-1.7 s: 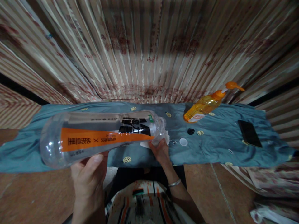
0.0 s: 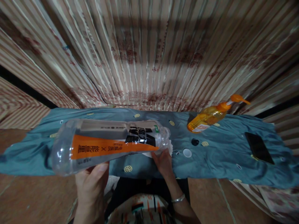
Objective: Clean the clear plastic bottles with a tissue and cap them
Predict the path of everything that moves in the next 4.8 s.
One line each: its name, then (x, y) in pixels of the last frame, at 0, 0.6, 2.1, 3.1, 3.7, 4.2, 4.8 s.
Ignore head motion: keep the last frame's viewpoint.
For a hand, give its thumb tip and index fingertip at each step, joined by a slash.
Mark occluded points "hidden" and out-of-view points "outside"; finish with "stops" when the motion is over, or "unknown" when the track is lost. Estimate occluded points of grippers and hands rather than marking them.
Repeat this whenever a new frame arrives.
left hand: (108, 156)/(99, 146) (109, 156)/(98, 146) (109, 157)/(93, 143) (108, 155)/(91, 142) (112, 156)/(100, 140) (113, 155)/(97, 135) (111, 155)/(98, 141)

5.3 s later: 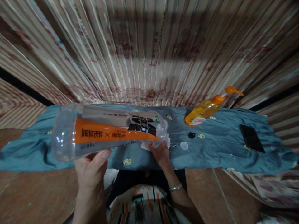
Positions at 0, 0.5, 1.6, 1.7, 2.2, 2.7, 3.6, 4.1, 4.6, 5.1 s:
large clear bottle with orange label: (109, 129) (109, 129) (109, 130) (109, 130) (109, 130) (108, 129) (110, 124) (111, 123) stops
left hand: (110, 146)/(98, 138) (109, 147)/(99, 140) (110, 145)/(99, 134) (109, 146)/(99, 136) (110, 146)/(99, 132) (112, 146)/(100, 128) (109, 141)/(91, 127) (109, 141)/(91, 124) (110, 142)/(95, 127) (110, 140)/(100, 129)

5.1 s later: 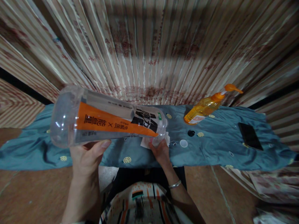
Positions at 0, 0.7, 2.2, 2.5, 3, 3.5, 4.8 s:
large clear bottle with orange label: (109, 119) (109, 119) hidden (108, 116) (108, 115) (108, 114) (110, 112)

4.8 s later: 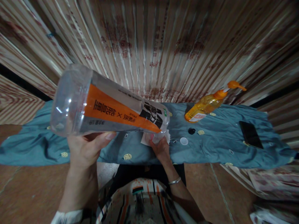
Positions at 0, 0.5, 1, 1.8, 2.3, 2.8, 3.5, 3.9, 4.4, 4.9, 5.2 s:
large clear bottle with orange label: (111, 108) (111, 108) (111, 107) (112, 105) (112, 105) (112, 104) (111, 111) (113, 118) (131, 123) (120, 120) (109, 119)
small clear bottle with pink label: (158, 138) (158, 138) (158, 138) (158, 137) (158, 137) (158, 137) (158, 137) (159, 134) (160, 131) stops
left hand: (117, 137)/(100, 109) (112, 135)/(101, 113) (113, 136)/(100, 107) (118, 133)/(91, 92) (116, 134)/(100, 103) (117, 130)/(90, 93) (111, 131)/(97, 117) (104, 129)/(95, 115) (117, 125)/(121, 123) (113, 128)/(123, 124) (108, 129)/(121, 124)
right hand: (150, 140)/(158, 131) (150, 139)/(158, 131) (150, 140)/(158, 131) (150, 140)/(158, 131) (150, 139)/(157, 132) (150, 140)/(158, 131) (151, 140)/(157, 132) (151, 140)/(157, 132) (151, 139)/(157, 135) stops

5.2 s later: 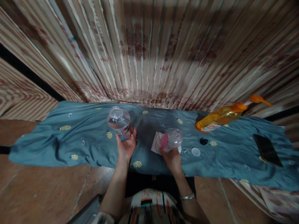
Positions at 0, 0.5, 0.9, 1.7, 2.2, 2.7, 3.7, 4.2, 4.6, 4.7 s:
black bottle cap: (203, 141) (203, 141) (203, 141) (203, 141) (201, 136) (179, 132) stops
left hand: (118, 133)/(130, 128) (119, 136)/(132, 132) (165, 153)/(153, 132) (171, 149)/(163, 133) (170, 152)/(162, 134) (170, 149)/(163, 134) (172, 152)/(163, 134) (168, 145)/(165, 135) (172, 151)/(163, 134) (172, 152)/(163, 134)
right hand: (162, 147)/(165, 144) (162, 147)/(167, 145) (160, 147)/(167, 140) (199, 142)/(202, 131) (198, 140)/(194, 132) (180, 136)/(170, 133) (177, 136)/(172, 133) (175, 133)/(175, 128) (177, 135)/(175, 132) (177, 135)/(176, 134)

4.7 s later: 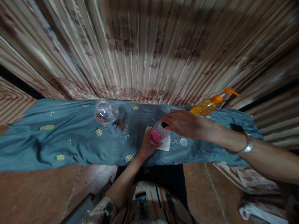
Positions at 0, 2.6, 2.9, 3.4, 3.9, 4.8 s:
white tissue: (164, 143) (165, 137) (160, 132) (165, 137) (159, 130) (169, 128)
right hand: (165, 127)/(165, 126) (158, 129)/(159, 121) (155, 123)/(158, 119) (159, 128)/(162, 121) (158, 123)/(158, 118) (160, 120)/(156, 120)

